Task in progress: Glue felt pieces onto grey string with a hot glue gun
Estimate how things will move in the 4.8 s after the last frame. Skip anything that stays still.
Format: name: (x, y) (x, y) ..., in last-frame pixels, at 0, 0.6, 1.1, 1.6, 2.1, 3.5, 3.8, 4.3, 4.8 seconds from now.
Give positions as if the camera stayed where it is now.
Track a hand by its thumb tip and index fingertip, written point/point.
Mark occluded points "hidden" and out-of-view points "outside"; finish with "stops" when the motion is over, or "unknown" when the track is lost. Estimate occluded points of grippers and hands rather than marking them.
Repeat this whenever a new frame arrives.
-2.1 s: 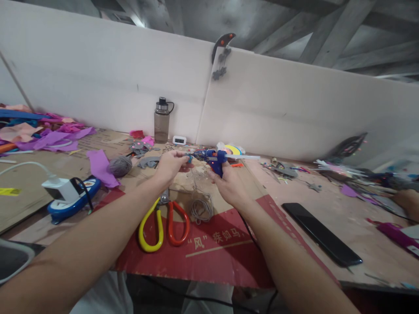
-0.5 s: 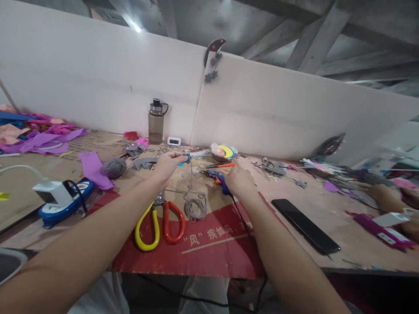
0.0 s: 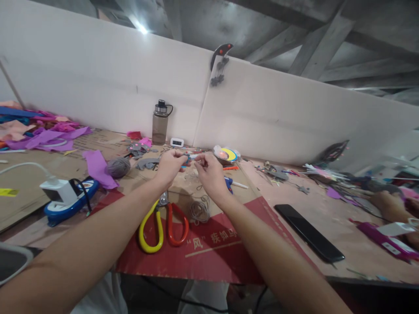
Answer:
small blue felt piece: (189, 159) (197, 163) (200, 163) (200, 165) stops
left hand: (189, 158)/(186, 157) (199, 163)/(195, 162) (203, 165)/(199, 163) (203, 166)/(199, 164) (203, 166)/(200, 165) (203, 167)/(203, 165) (203, 165)/(203, 165) (205, 167)/(206, 165) (203, 165)/(201, 165)
right hand: (196, 164)/(196, 161) (205, 161)/(203, 165) (206, 161)/(205, 165) (205, 163)/(206, 167) (205, 163)/(206, 167) (207, 164)/(207, 168) (206, 163)/(207, 168) (207, 164)/(208, 168) (204, 164)/(203, 165)

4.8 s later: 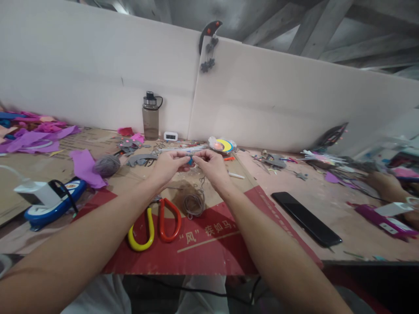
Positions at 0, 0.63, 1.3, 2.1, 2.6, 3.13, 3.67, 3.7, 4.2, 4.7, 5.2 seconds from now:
small blue felt piece: (191, 160) (190, 161) (191, 162) (189, 160) (190, 161) (190, 163) (167, 152) (166, 151) (151, 146) (145, 145) (147, 148)
grey string: (194, 202) (194, 202) (194, 202) (194, 202) (194, 202) (193, 202) (192, 205) (192, 204) (189, 203) (189, 191) (176, 186)
left hand: (193, 158)/(192, 158) (190, 157)/(187, 160) (192, 161)/(190, 158) (191, 155)/(189, 156) (192, 157)/(190, 159) (192, 164)/(192, 164) (169, 152)/(168, 152) (168, 151)/(166, 151) (151, 146)/(149, 146) (145, 141)/(142, 144) (146, 147)/(145, 146)
right hand: (195, 157)/(195, 158) (196, 159)/(194, 158) (196, 159)/(195, 160) (194, 160)/(193, 161) (195, 159)/(195, 161) (194, 161)/(193, 162) (188, 163)/(186, 168) (188, 162)/(185, 167) (192, 146)/(191, 154) (223, 96)/(223, 104) (220, 86)/(222, 93)

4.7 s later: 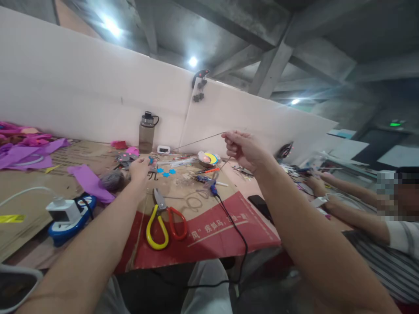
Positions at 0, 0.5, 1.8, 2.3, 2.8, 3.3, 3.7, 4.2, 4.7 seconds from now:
blue hot glue gun: (209, 183) (209, 183) (212, 175) (215, 141) (200, 163) (198, 165) (197, 166) (197, 166) (200, 163)
small blue felt piece: (151, 160) (151, 164) (175, 160) stops
grey string: (195, 199) (185, 195) (198, 211) stops
left hand: (151, 158)/(149, 160) (151, 162)/(150, 162) (175, 157)/(172, 158) (176, 160)/(174, 161) stops
right hand: (223, 137)/(222, 141) (222, 133)/(222, 135) (210, 181)/(209, 183) (210, 155)/(210, 150) (200, 171)/(197, 166) (199, 174)/(196, 171) (198, 175)/(195, 169) stops

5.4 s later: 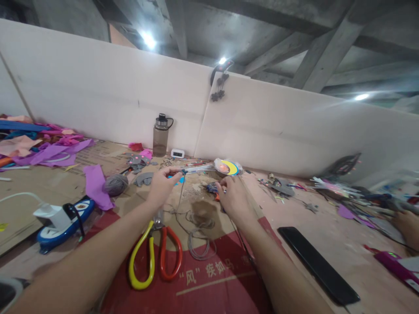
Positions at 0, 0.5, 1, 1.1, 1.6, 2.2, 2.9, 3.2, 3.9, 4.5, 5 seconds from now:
blue hot glue gun: (215, 188) (225, 197) stops
small blue felt piece: (183, 174) (194, 182) (197, 185) (197, 185) (196, 186) (198, 188) (190, 186) (189, 187) (185, 184) (186, 187) (190, 190)
left hand: (183, 174)/(183, 171) (195, 182)/(194, 180) (197, 182)/(196, 182) (197, 181)/(195, 183) (198, 182)/(195, 184) (200, 186)/(197, 186) (189, 190)/(190, 188) (188, 190)/(191, 188) (184, 187)/(184, 186) (186, 188)/(186, 189) (189, 192)/(190, 192)
right hand: (216, 185)/(219, 187) (198, 190)/(204, 184) (202, 187)/(202, 188) (202, 187)/(202, 188) (201, 187)/(202, 190) (202, 186)/(204, 191) (197, 195)/(201, 195) (195, 197)/(199, 190) (190, 199)/(190, 190) (189, 193)/(189, 187) (193, 191)/(192, 192)

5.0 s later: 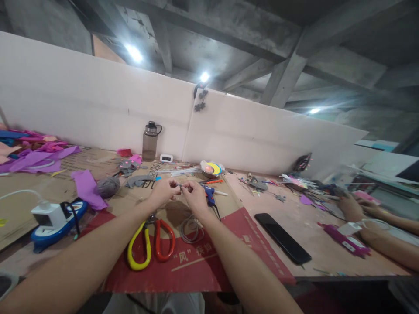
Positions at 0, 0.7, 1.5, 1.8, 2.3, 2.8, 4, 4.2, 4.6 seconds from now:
blue hot glue gun: (209, 193) (209, 193) (209, 193) (209, 193) (209, 193) (209, 193) (208, 187) (210, 176) (198, 177)
small blue felt piece: (180, 187) (182, 189) (184, 187) (186, 187) (183, 187) (171, 176) stops
left hand: (180, 188)/(181, 189) (183, 189)/(184, 190) (187, 185)/(184, 188) (188, 185)/(186, 187) (185, 185)/(183, 187) (172, 174)/(171, 175) (174, 176)/(172, 177) stops
right hand: (183, 187)/(182, 189) (186, 188)/(186, 190) (188, 186)/(188, 188) (189, 185)/(190, 188) (188, 185)/(187, 188) (181, 194)/(178, 197) (206, 191)/(209, 194) (207, 185)/(207, 183) (197, 188)/(196, 179)

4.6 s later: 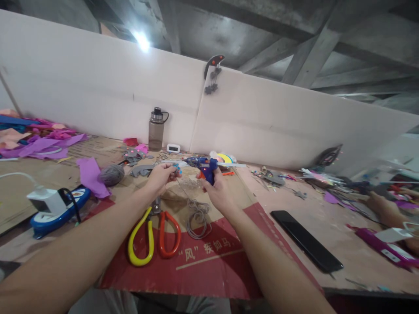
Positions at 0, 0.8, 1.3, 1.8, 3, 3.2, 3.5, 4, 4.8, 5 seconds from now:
blue hot glue gun: (206, 167) (199, 170) (200, 170) (200, 170) (209, 181) (213, 182) (219, 183) hidden hidden hidden
small blue felt piece: (177, 167) (179, 167) (178, 167) (179, 167) (184, 167) (190, 170) (193, 175) (193, 174) (196, 178) (196, 178)
left hand: (179, 168)/(177, 169) (182, 168)/(179, 170) (181, 169)/(179, 171) (181, 169)/(179, 170) (185, 167)/(183, 168) (189, 172)/(189, 172) (192, 175)/(189, 174) (195, 174)/(192, 172) (198, 178)/(194, 178) (199, 178)/(196, 178)
right hand: (204, 179)/(203, 169) (200, 181)/(200, 171) (200, 181)/(200, 172) (200, 181)/(200, 171) (213, 181)/(218, 182) (200, 176)/(206, 173) (193, 181)/(202, 173) (200, 177)/(201, 172) (201, 176)/(201, 178) (202, 175)/(201, 178)

